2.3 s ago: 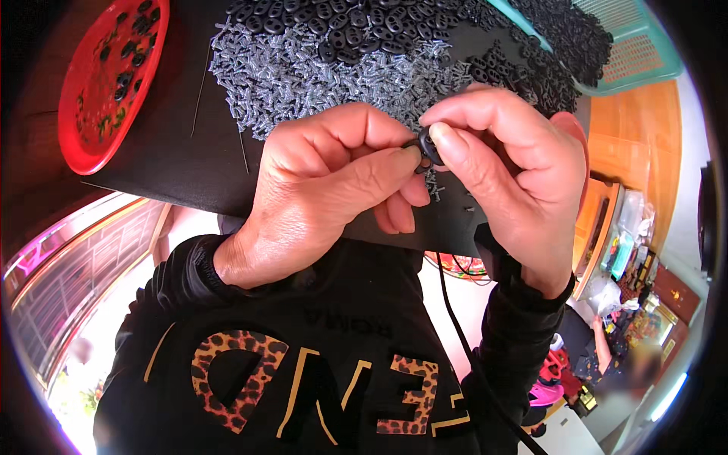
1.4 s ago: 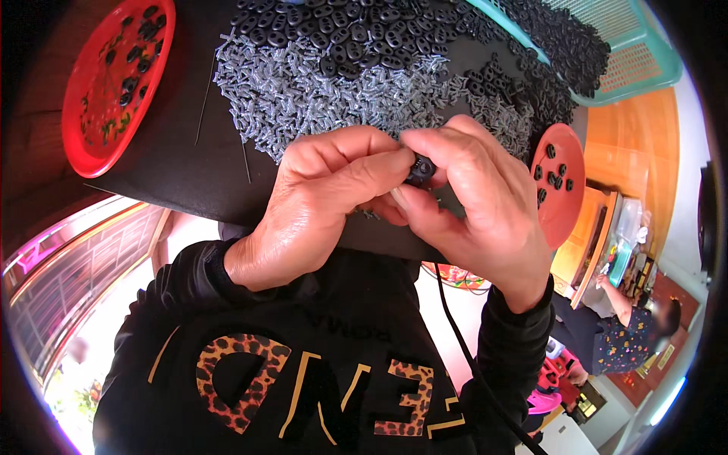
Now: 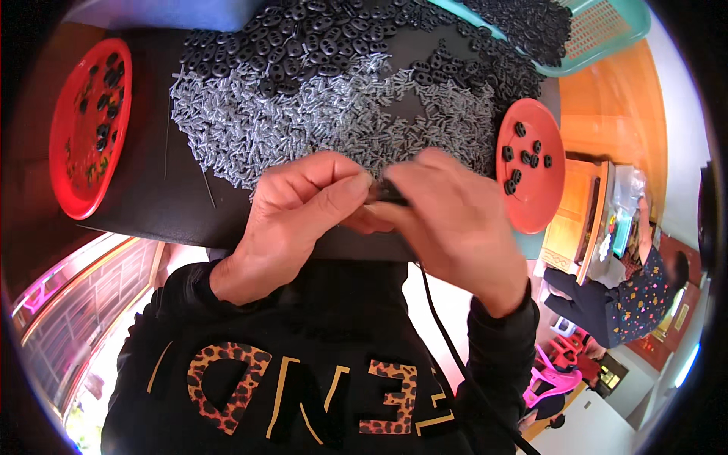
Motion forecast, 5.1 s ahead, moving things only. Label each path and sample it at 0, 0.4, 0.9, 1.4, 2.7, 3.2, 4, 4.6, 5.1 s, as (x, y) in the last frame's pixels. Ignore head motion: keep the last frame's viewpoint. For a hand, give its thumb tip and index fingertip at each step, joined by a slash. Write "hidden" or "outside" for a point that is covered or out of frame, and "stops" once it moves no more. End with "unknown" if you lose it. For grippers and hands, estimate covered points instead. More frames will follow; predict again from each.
black oval cord lock housing: (388, 191) (525, 152) hidden hidden (519, 130) stops
black cord lock plunger: hidden hidden hidden hidden hidden (336, 196) (325, 185) (331, 176) (339, 172)
left hand: (351, 174)/(370, 188) (349, 173)/(371, 192) (322, 160)/(346, 181) (312, 146)/(336, 167) (339, 195)/(340, 213) (323, 196)/(332, 209) (311, 186)/(327, 200) (317, 178)/(332, 191) (326, 177)/(345, 190)
right hand: (395, 207)/(405, 173) (531, 165)/(537, 141) (451, 42)/(470, 46) (418, 59)/(422, 61) (367, 203)/(374, 195) (432, 121)/(436, 112) (434, 150)/(437, 143) (406, 98)/(402, 91) (387, 128)/(383, 130)

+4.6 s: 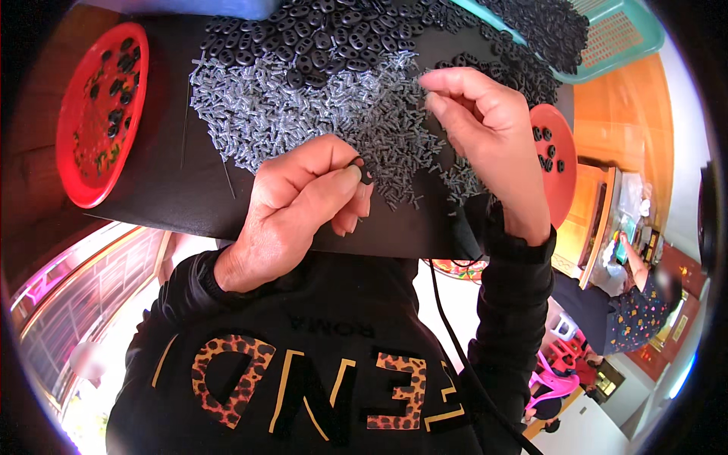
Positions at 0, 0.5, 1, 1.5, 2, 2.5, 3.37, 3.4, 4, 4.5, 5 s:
black cord lock plunger: (361, 171) (371, 167) (374, 175) (371, 184) (378, 179) (372, 177) (352, 159) (352, 160) (363, 162) (372, 171) (379, 193)
small metal spring: hidden (410, 145) (373, 164) (374, 172) hidden hidden hidden hidden (373, 149) (381, 157) (390, 179)
black oval cord lock housing: hidden hidden hidden hidden hidden hidden (427, 28) (427, 28) (415, 95) (394, 172) (406, 158)
left hand: (346, 172)/(361, 186) (358, 171)/(375, 185) (359, 185)/(378, 192) (363, 189)/(370, 207) (373, 184)/(377, 206) (364, 183)/(371, 200) (345, 168)/(356, 184) (345, 168)/(353, 184) (348, 165)/(369, 178) (348, 176)/(380, 168) (359, 193)/(374, 210)
right hand: (434, 96)/(430, 89) (422, 125)/(415, 127) (384, 151)/(380, 152) (382, 165)/(389, 174) (395, 163)/(403, 177) (453, 28)/(450, 15) (432, 32)/(443, 29) (431, 33)/(442, 30) (429, 79)/(411, 80) (410, 165)/(399, 150) (423, 152)/(409, 136)

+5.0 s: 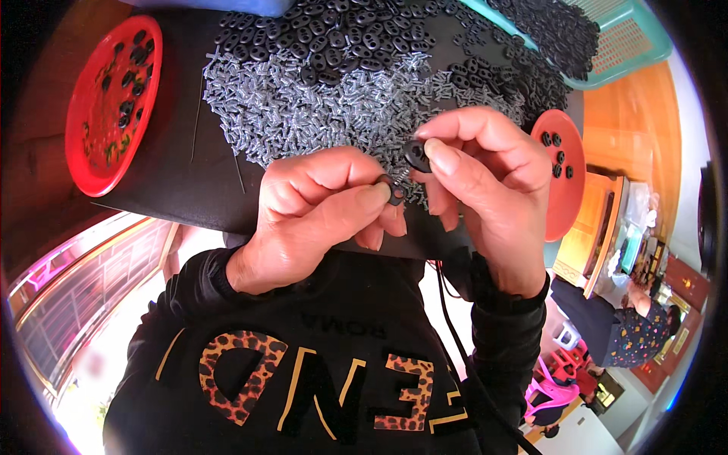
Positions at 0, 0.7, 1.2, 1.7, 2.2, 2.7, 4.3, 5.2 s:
black cord lock plunger: (390, 190) (390, 191) (353, 146) (384, 188) (391, 190) (390, 182) hidden hidden
small metal spring: (402, 176) (400, 180) (358, 129) (398, 177) hidden hidden hidden hidden
black oval cord lock housing: (417, 156) (405, 158) (398, 176) (413, 160) (393, 178) (391, 167) hidden (413, 167)
left hand: (370, 189)/(384, 206) (372, 194)/(387, 205) (333, 146)/(357, 166) (367, 180)/(375, 207) (380, 191)/(387, 208) (375, 175)/(398, 194) (413, 201)/(413, 216) (390, 163)/(411, 171)
right hand: (435, 150)/(421, 134) (426, 158)/(416, 134) (416, 194)/(400, 155) (433, 162)/(409, 144) (414, 173)/(387, 155) (400, 184)/(389, 144) (421, 218)/(429, 195) (406, 199)/(418, 147)

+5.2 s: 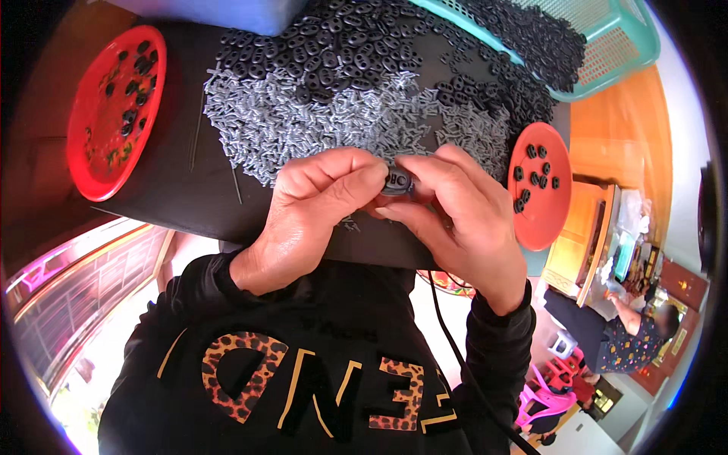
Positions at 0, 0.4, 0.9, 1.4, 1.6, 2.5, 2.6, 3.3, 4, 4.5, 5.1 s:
black oval cord lock housing: (396, 181) (389, 187) (523, 173) (522, 172) stops
black cord lock plunger: hidden hidden hidden hidden hidden (357, 175) (341, 190) (359, 213) (354, 199) (353, 198) (360, 195)
left hand: (376, 177)/(395, 185) (369, 178)/(383, 192) (391, 198)/(407, 216) (362, 185)/(378, 205) (347, 176)/(366, 194) (341, 152)/(346, 194) (328, 156)/(346, 199) (348, 210)/(360, 221) (345, 199)/(357, 212) (342, 199)/(354, 212) (346, 192)/(377, 188)
right hand: (391, 211)/(401, 163) (383, 209)/(389, 173) (536, 184)/(542, 175) (462, 68)/(475, 71) (463, 66)/(469, 67) (370, 192)/(377, 173) (354, 205)/(369, 204) (452, 204)/(458, 199) (447, 186)/(450, 179) (428, 206)/(434, 198) (406, 200)/(411, 192)

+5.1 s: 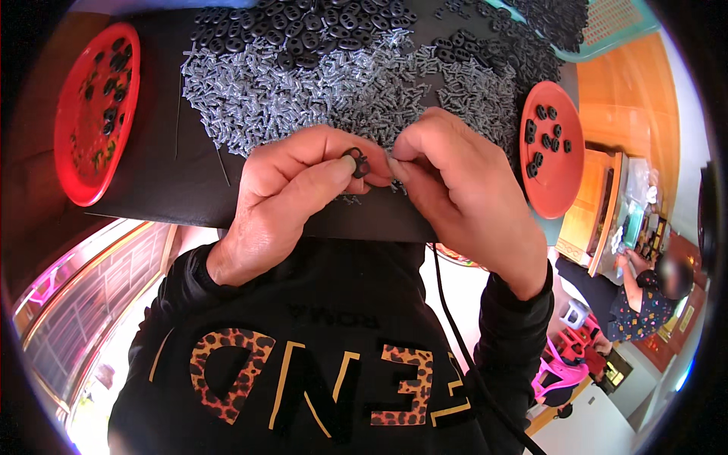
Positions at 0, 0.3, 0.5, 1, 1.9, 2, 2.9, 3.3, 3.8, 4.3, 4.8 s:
black cord lock plunger: (355, 163) (360, 169) (368, 160) (372, 172) (371, 162) (369, 162) (358, 157) (337, 126) (364, 154) (373, 162) hidden
small metal spring: (389, 156) (390, 157) (387, 158) (379, 161) (388, 156) (387, 154) (362, 126) (351, 114) (375, 142) hidden hidden
black oval cord lock housing: hidden hidden hidden hidden hidden hidden hidden (388, 33) (385, 120) (379, 151) (374, 139)
left hand: (338, 161)/(375, 154) (345, 170)/(378, 163) (351, 161)/(382, 158) (364, 176)/(386, 181) (360, 168)/(379, 181) (357, 166)/(378, 178) (345, 155)/(362, 173) (320, 125)/(341, 146) (343, 151)/(370, 168) (358, 160)/(377, 174) (341, 140)/(373, 153)
right hand: (408, 165)/(413, 155) (399, 172)/(392, 150) (403, 161)/(404, 147) (388, 151)/(394, 153) (409, 147)/(400, 154) (405, 146)/(397, 151) (402, 9)/(421, 7) (391, 21)/(388, 28) (393, 106)/(387, 97) (380, 137)/(379, 130) (372, 165)/(366, 108)

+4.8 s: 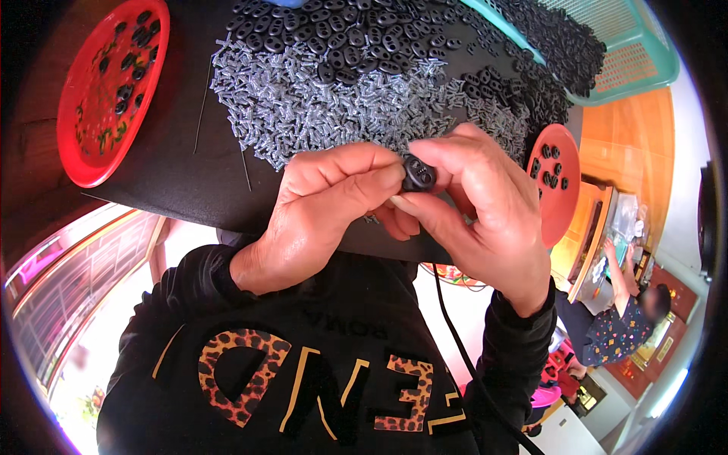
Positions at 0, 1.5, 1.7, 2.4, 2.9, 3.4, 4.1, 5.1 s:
black oval cord lock housing: (417, 173) (467, 209) (560, 190) hidden hidden hidden hidden (570, 203)
left hand: (387, 169)/(412, 184) (434, 199)/(443, 205) (423, 192)/(438, 204) (374, 175)/(390, 195) (383, 184)/(397, 205) (389, 179)/(401, 202) (393, 185)/(406, 206) (402, 190)/(405, 211)
right hand: (408, 195)/(421, 147) (446, 221)/(464, 203) (540, 195)/(549, 183) (494, 107)/(495, 100) (498, 59)/(497, 55) (485, 50)/(491, 47) (471, 45)/(473, 40) (433, 187)/(435, 181)

